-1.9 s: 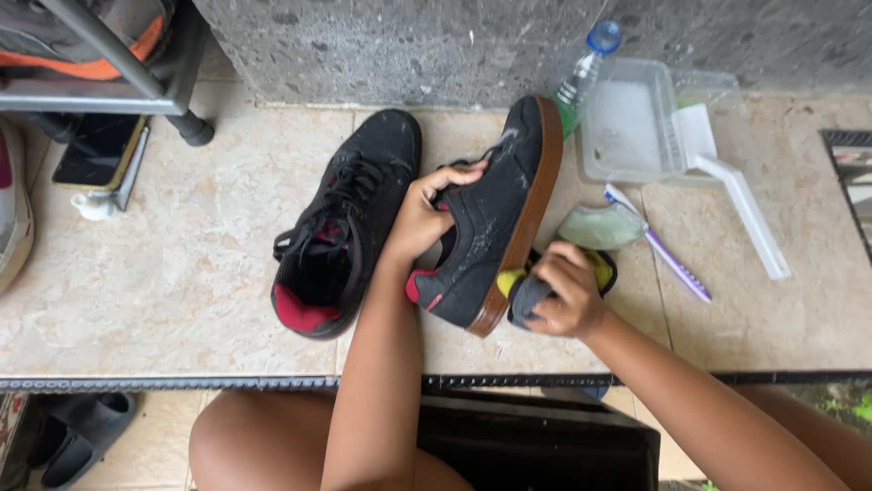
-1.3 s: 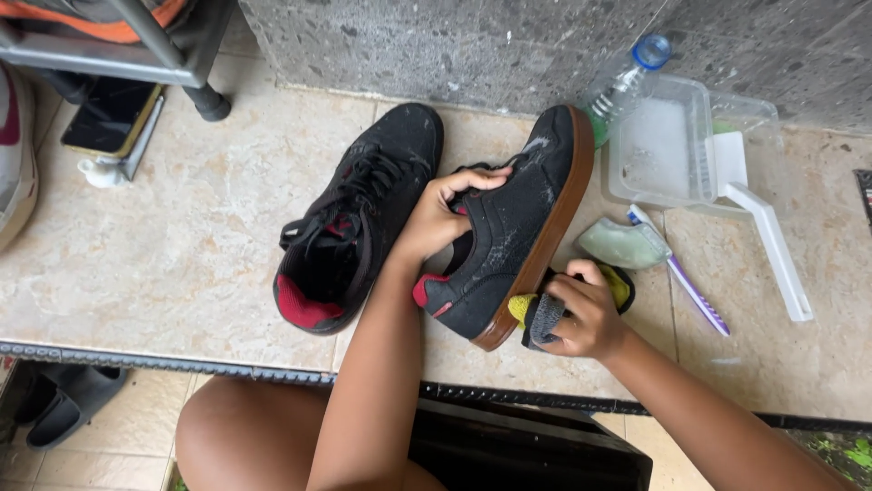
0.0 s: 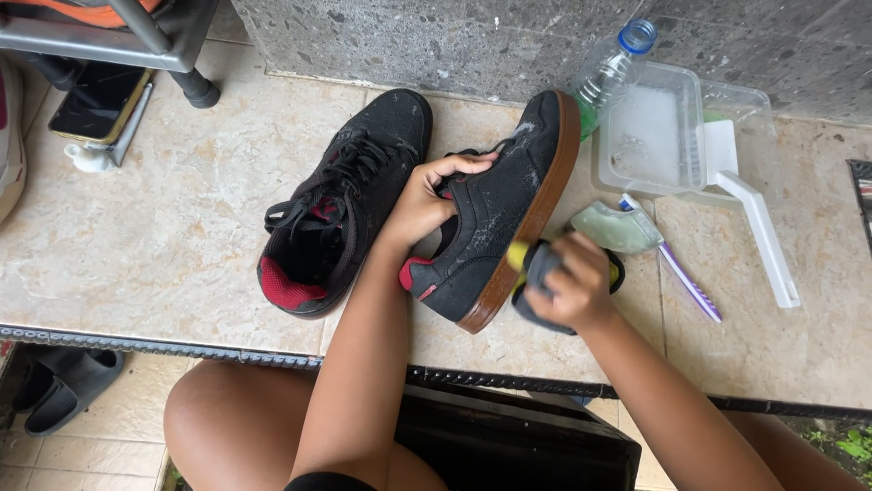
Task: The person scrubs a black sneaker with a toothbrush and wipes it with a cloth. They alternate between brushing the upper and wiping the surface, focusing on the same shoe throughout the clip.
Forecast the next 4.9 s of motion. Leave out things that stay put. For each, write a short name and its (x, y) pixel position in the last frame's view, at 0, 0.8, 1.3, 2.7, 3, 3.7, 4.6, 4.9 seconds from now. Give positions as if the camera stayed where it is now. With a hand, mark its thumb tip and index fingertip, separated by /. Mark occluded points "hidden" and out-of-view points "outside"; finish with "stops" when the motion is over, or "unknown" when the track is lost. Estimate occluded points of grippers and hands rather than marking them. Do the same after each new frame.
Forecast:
yellow and gray cloth: (555, 281) (556, 271) (547, 280) (552, 280) (549, 278) (546, 290) (560, 263) (562, 259)
right hand: (523, 277)/(547, 284) (530, 265)/(542, 269) (518, 295)/(534, 284) (530, 283)/(543, 293) (535, 284)/(547, 290) (518, 323)/(525, 298) (539, 249)/(543, 260) (544, 227)/(558, 238)

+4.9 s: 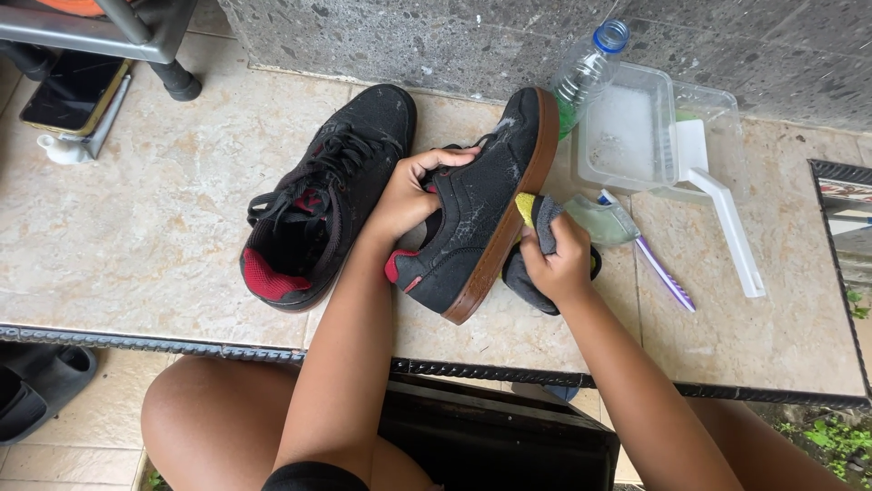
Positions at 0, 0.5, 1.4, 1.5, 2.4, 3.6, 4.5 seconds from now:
yellow and gray cloth: (544, 256) (536, 269) (539, 270) (546, 254) (608, 274) (549, 272) (554, 277)
right hand: (525, 225)/(539, 236) (516, 252)/(518, 267) (520, 246)/(522, 273) (536, 220)/(536, 242) (615, 236)/(604, 219) (532, 284)/(547, 283) (534, 279)/(537, 289)

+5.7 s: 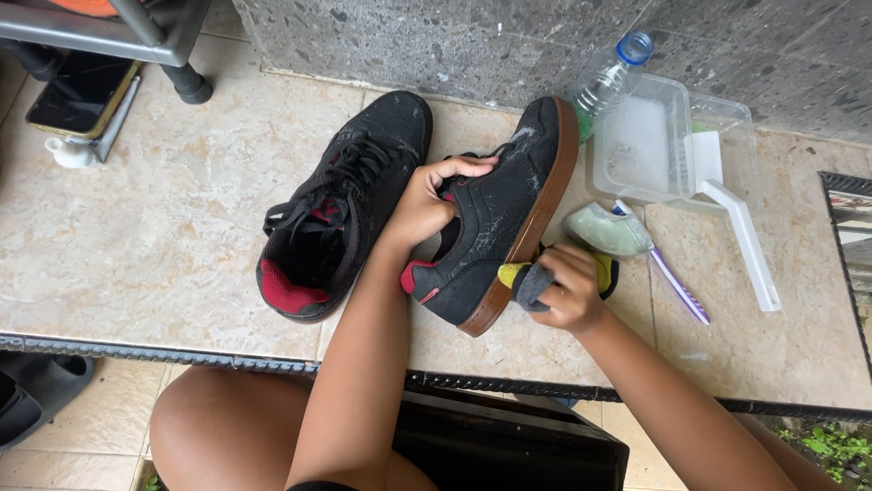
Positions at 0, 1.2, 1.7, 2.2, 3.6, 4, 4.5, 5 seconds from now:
yellow and gray cloth: (548, 281) (554, 269) (540, 341) (565, 277) (602, 304) (561, 263) (539, 285) (538, 285)
right hand: (525, 294)/(532, 288) (542, 259)/(535, 269) (508, 358)/(506, 364) (544, 235)/(572, 240) (653, 277)/(629, 229) (594, 198)/(579, 196) (543, 203)/(542, 150) (509, 259)/(500, 214)

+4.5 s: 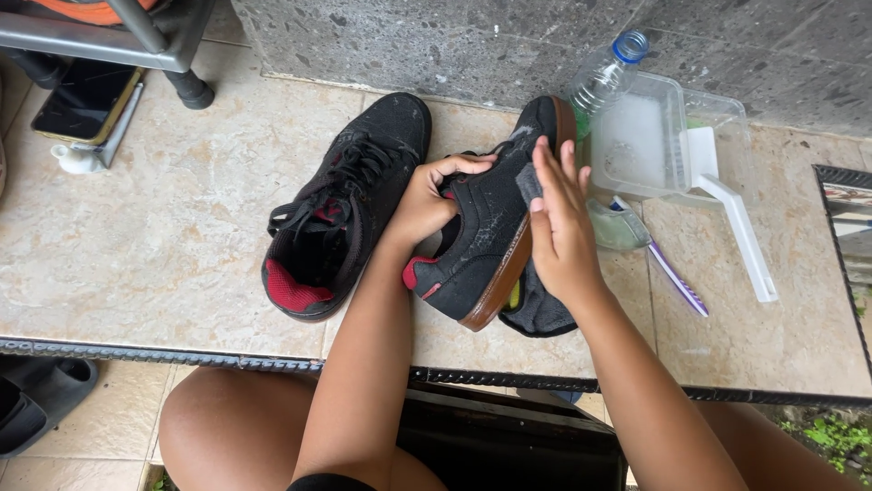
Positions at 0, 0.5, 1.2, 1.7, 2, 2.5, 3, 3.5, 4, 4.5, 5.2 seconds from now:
yellow and gray cloth: (537, 280) (536, 279) (554, 285) (554, 286) (534, 305) (545, 296) (545, 296) (548, 294) (532, 306) stops
right hand: (539, 198)/(536, 147) (506, 254)/(496, 210) (463, 317)/(465, 281) (462, 350)/(447, 338) (507, 375)/(547, 327) (589, 280)/(578, 273) (586, 271)/(600, 237) (564, 270)/(561, 258) (511, 321)/(508, 316) (488, 350)/(494, 338) (508, 328)/(514, 327)

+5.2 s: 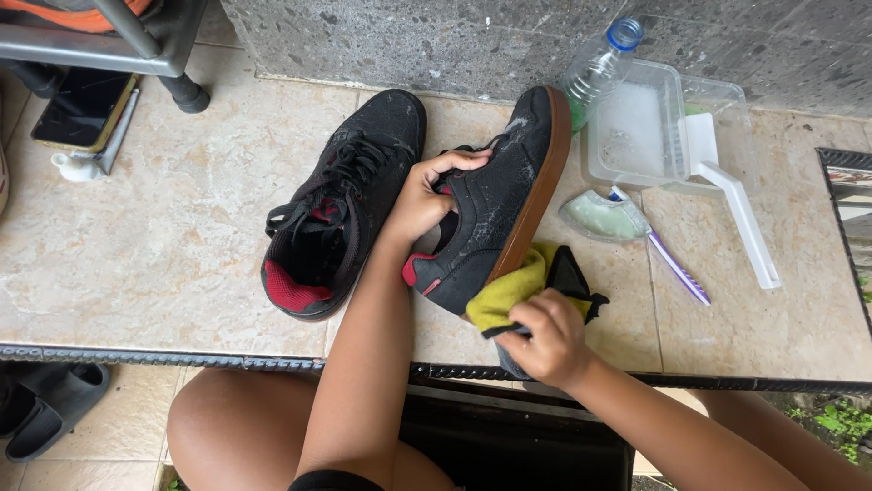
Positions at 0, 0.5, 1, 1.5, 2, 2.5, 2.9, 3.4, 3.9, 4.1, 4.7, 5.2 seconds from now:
yellow and gray cloth: (529, 296) (524, 298) (539, 261) (518, 285) (535, 267) (540, 285) (578, 280) (526, 255) (529, 265) (537, 267) (551, 296) (541, 286)
left hand: (477, 207)/(485, 165) (476, 210)/(486, 168) (471, 214)/(482, 167) (473, 214)/(480, 166) (475, 212)/(478, 166) (455, 211)/(481, 166) (459, 207)/(479, 164) (460, 204)/(482, 162) (477, 211)/(482, 167) (476, 213)/(484, 168) (465, 207)/(484, 176) (456, 221)/(486, 170)
right hand: (506, 320)/(513, 319) (536, 272)/(524, 293) (560, 218)/(542, 229) (520, 323)/(508, 298) (535, 210)/(544, 217) (569, 270)/(575, 236) (660, 250)/(637, 239) (466, 318)/(522, 222) (541, 199)/(545, 171) (602, 174)/(560, 180) (460, 247)/(443, 187) (516, 130)/(534, 62)

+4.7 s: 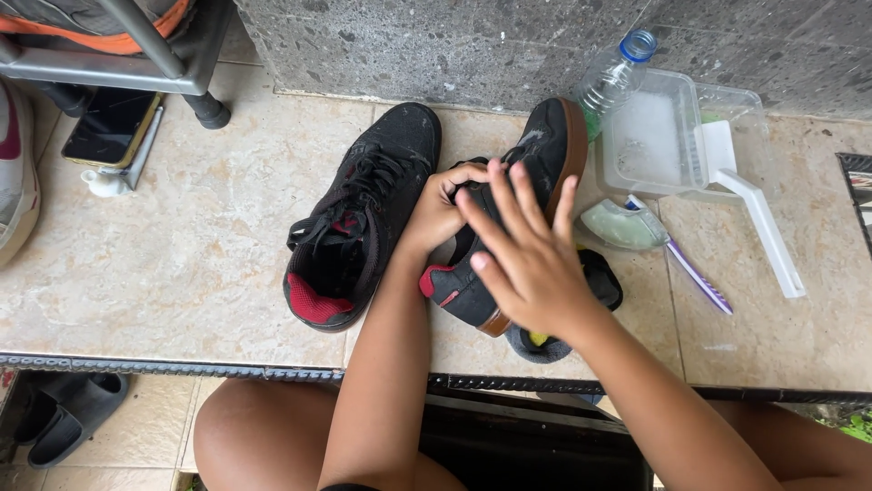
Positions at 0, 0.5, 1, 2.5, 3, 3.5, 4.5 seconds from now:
yellow and gray cloth: (567, 303) (556, 293) (550, 303) (580, 296) (568, 259) (574, 253) (556, 264)
right hand: (475, 254)/(458, 195) (529, 139)/(546, 71) (538, 189)/(571, 125) (681, 254)/(665, 240) (550, 246)/(539, 219) (566, 246)/(548, 191) (541, 341)/(502, 297)

